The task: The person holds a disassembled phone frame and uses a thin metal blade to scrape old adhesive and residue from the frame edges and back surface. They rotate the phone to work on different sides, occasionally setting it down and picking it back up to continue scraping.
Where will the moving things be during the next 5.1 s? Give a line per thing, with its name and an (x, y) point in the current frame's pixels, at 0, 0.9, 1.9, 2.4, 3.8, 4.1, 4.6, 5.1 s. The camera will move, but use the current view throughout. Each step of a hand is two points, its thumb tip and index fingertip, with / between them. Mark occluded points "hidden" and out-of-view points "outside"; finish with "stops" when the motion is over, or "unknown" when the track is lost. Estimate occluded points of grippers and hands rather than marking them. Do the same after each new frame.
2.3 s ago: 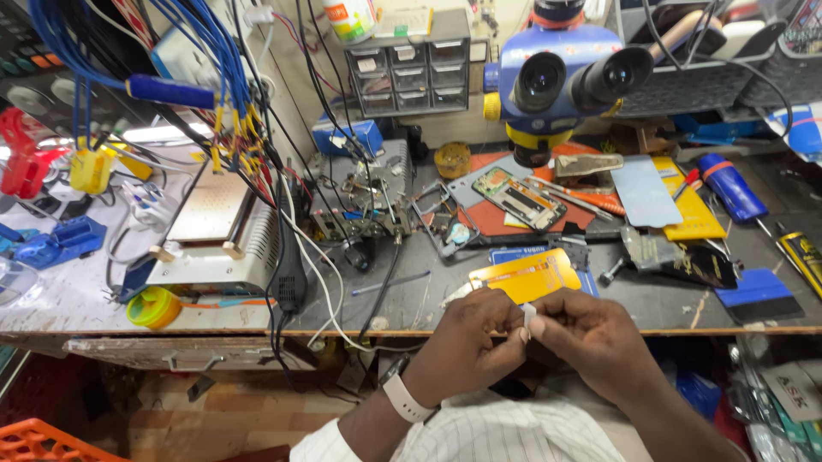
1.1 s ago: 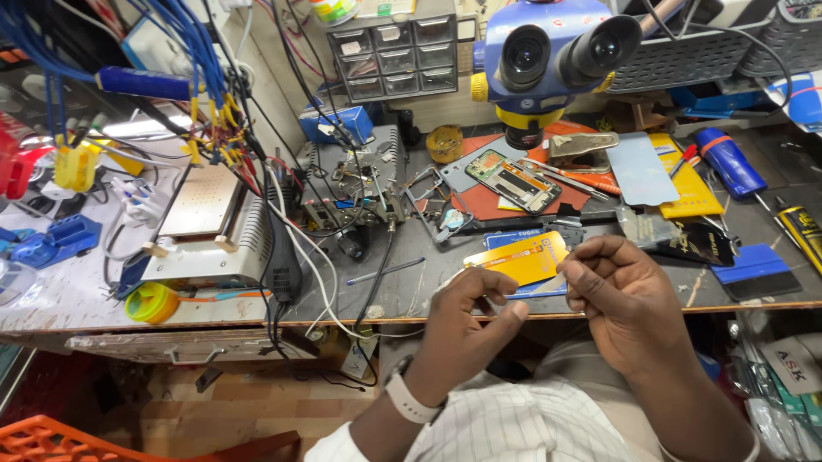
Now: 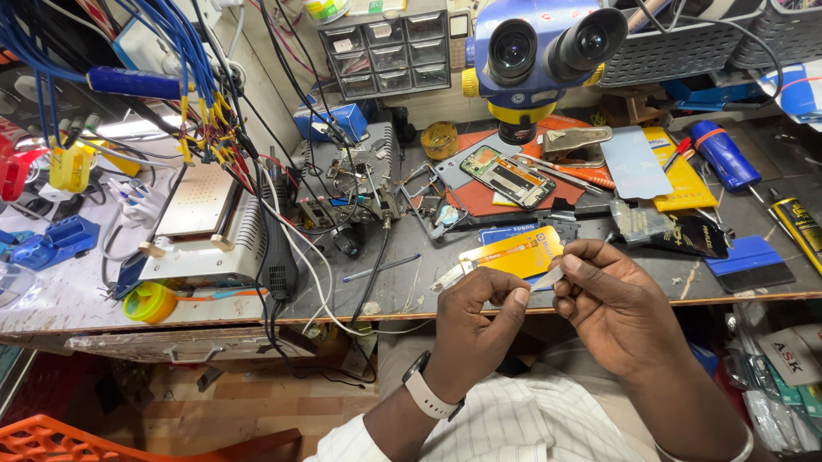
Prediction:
small translucent film strip: (547, 278) (544, 288) (540, 285) (532, 300) (522, 306) (543, 333) (530, 298) (533, 300)
yellow replacement screen with flex cable: (512, 254) (512, 254) (512, 254) (512, 254) (514, 313) (534, 351) (540, 367) (542, 369)
left hand: (524, 292)/(523, 290) (524, 308)/(519, 314) (522, 301)/(517, 302) (520, 310)/(506, 312) (466, 320)/(476, 232) (502, 320)/(507, 288) (516, 331)/(519, 298) (513, 298)/(502, 312)
right hand: (578, 263)/(570, 253) (575, 267)/(579, 247) (563, 263)/(562, 250) (548, 291)/(545, 294) (539, 299)/(536, 305) (572, 330)/(552, 329) (555, 294)/(539, 300) (561, 300)/(550, 300)

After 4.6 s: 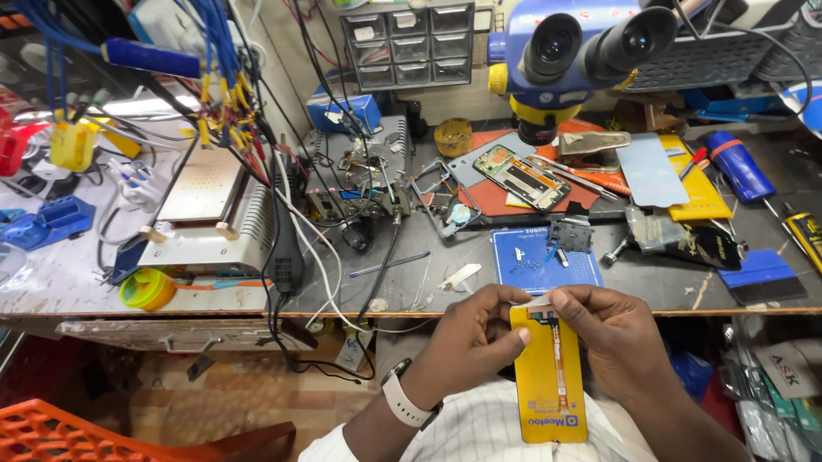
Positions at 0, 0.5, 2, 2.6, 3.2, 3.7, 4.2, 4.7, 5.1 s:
small translucent film strip: (538, 302) (542, 304) (555, 319) (553, 317) (552, 314) (553, 289) (543, 311) stops
yellow replacement screen with flex cable: (548, 372) (551, 374) (556, 385) (556, 383) (555, 377) (552, 369) (552, 363) (533, 359) (531, 358)
left hand: (525, 335)/(529, 301) (524, 301)/(511, 314) (535, 316)/(526, 320) (537, 323)/(527, 323) (533, 311)/(527, 315) (538, 322)/(525, 288) (544, 318)/(544, 323) (546, 327)/(538, 323) (548, 329)/(536, 318)
right hand: (564, 299)/(547, 304) (570, 306)/(558, 305) (585, 319)/(572, 320) (583, 334)/(574, 319) (581, 324)/(567, 316) (580, 305)/(566, 294) (558, 332)/(552, 326) (567, 334)/(571, 296) (595, 290)/(586, 298)

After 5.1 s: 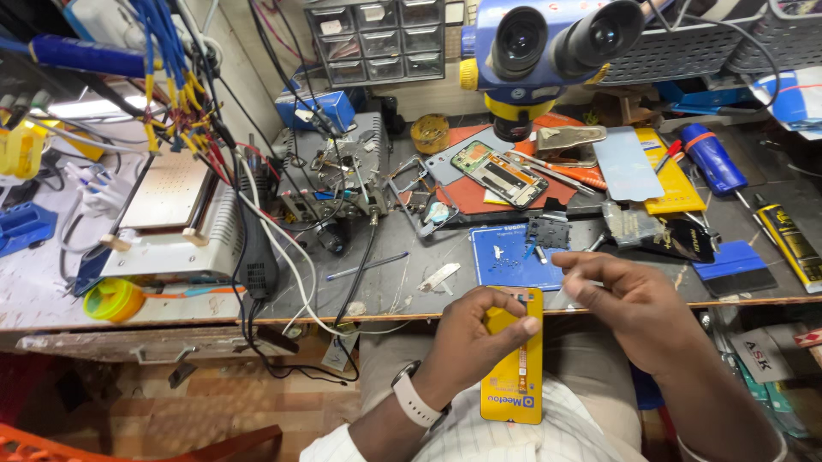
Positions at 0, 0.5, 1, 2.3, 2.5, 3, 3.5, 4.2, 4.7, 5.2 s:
small translucent film strip: (527, 308) (526, 290) (517, 294) (518, 300) (519, 302) (514, 305) (534, 317) (520, 323) (508, 325) (518, 310)
yellow replacement screen with flex cable: (512, 355) (530, 364) (520, 365) (520, 367) (521, 370) (520, 370) (521, 375) (523, 378) (522, 380) (518, 368)
left hand: (529, 326)/(517, 315) (525, 322)/(518, 284) (500, 298)/(500, 300) (502, 301)/(497, 304) (503, 305)/(498, 307) (505, 309)/(503, 304) (518, 319)/(512, 319) (517, 335)/(525, 325) (515, 336)/(522, 323) (500, 321)/(514, 316)
right hand: (575, 286)/(566, 293) (543, 294)/(534, 293) (540, 291)/(528, 291) (542, 301)/(532, 302) (542, 304)/(533, 305) (536, 316)/(534, 310) (546, 336)/(549, 320) (558, 335)/(551, 322) (540, 345)/(519, 319) (544, 330)/(542, 298)

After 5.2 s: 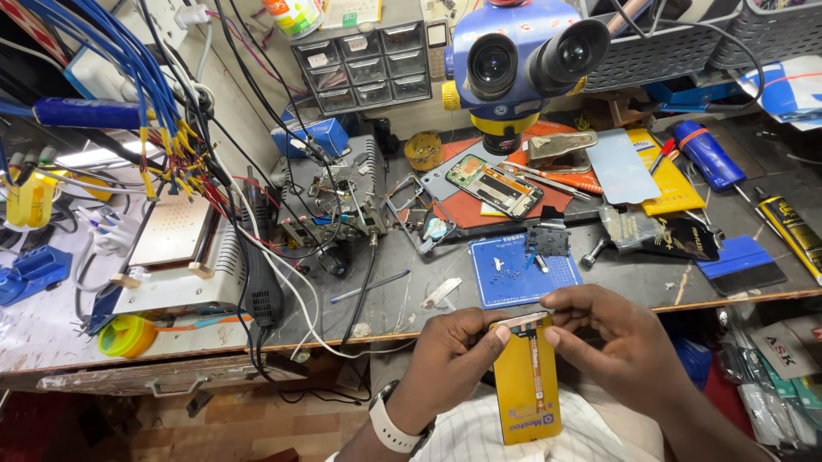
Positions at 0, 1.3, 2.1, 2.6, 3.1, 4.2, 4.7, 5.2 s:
yellow replacement screen with flex cable: (528, 380) (458, 218) (446, 198) stops
disassembled phone frame: (495, 186) (495, 186) (508, 173) (525, 207) (445, 286) (441, 293) stops
thin metal scraping blade: (551, 184) (551, 184) (551, 184) (551, 184) (540, 179) (582, 185) (560, 340) (562, 340)
left hand: (506, 332)/(520, 326) (450, 221)/(454, 211) (459, 223)/(426, 194) (480, 249)/(439, 214) (430, 278)/(436, 279) (429, 282)/(398, 251) (431, 281)/(401, 255) (433, 281)/(405, 256)
right hand: (552, 339)/(547, 306) (584, 279)/(591, 263) (540, 211)/(526, 185) (588, 221)/(587, 203) (561, 192)/(563, 184) (589, 213)/(598, 209) (523, 332)/(527, 322) (522, 332)/(527, 323)

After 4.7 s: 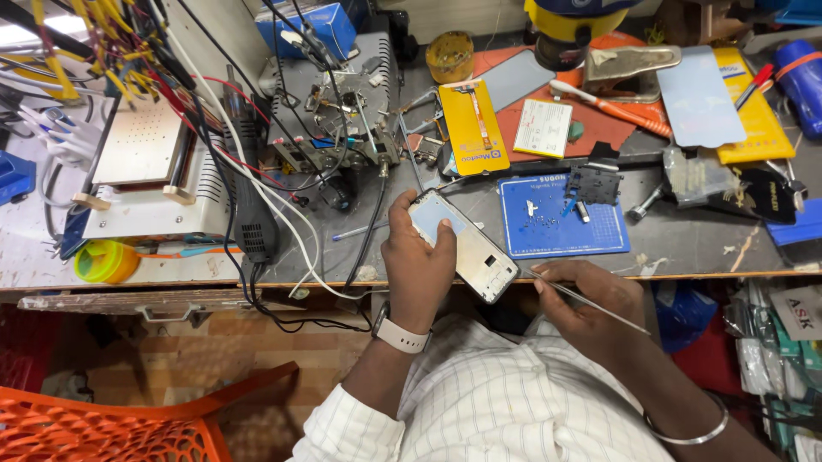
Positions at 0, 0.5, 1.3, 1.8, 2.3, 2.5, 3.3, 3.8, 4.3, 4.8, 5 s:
disassembled phone frame: (464, 245) (465, 245) (467, 244) (468, 245) (473, 248) (474, 249) (479, 262) stops
thin metal scraping blade: (588, 303) (592, 302) (559, 279) (552, 268) (550, 252) (596, 251) (562, 266) (541, 254) (556, 269) stops
small blue grid mat: (563, 214) (563, 214) (563, 214) (563, 214) (570, 216) (579, 220) stops
left hand: (445, 222)/(413, 191) (447, 223)/(417, 192) (449, 221)/(420, 193) (451, 220)/(423, 193) (453, 226)/(424, 198) (454, 226)/(425, 197) (461, 236)/(433, 205) stops
right hand: (542, 285)/(547, 275) (541, 286)/(548, 276) (520, 265)/(522, 258) (511, 255)/(512, 248) (512, 241)/(516, 234) (540, 246)/(547, 236) (512, 259)/(516, 248) (496, 245)/(505, 238) (511, 256)/(513, 242) (510, 259)/(512, 246) (506, 256)/(507, 245)

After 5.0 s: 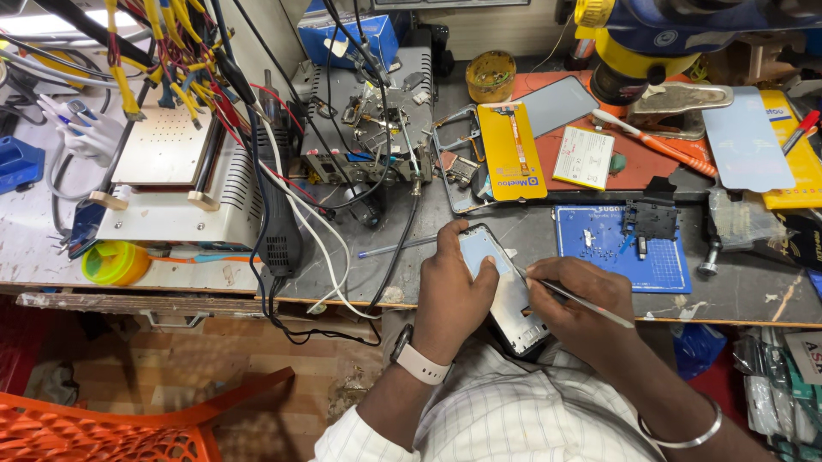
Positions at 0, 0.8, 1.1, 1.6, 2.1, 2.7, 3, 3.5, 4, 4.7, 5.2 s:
thin metal scraping blade: (582, 302) (587, 303) (542, 255) (555, 262) (563, 268) (538, 244) (563, 282) (562, 280) (568, 286) (589, 287) (559, 252)
right hand: (531, 283)/(533, 272) (542, 288)/(542, 279) (506, 243)/(508, 235) (518, 258)/(520, 250) (526, 265)/(525, 257) (505, 243)/(505, 233) (527, 279)/(528, 274) (528, 276)/(529, 270) (536, 288)/(537, 282) (534, 286)/(534, 272) (519, 262)/(517, 252)

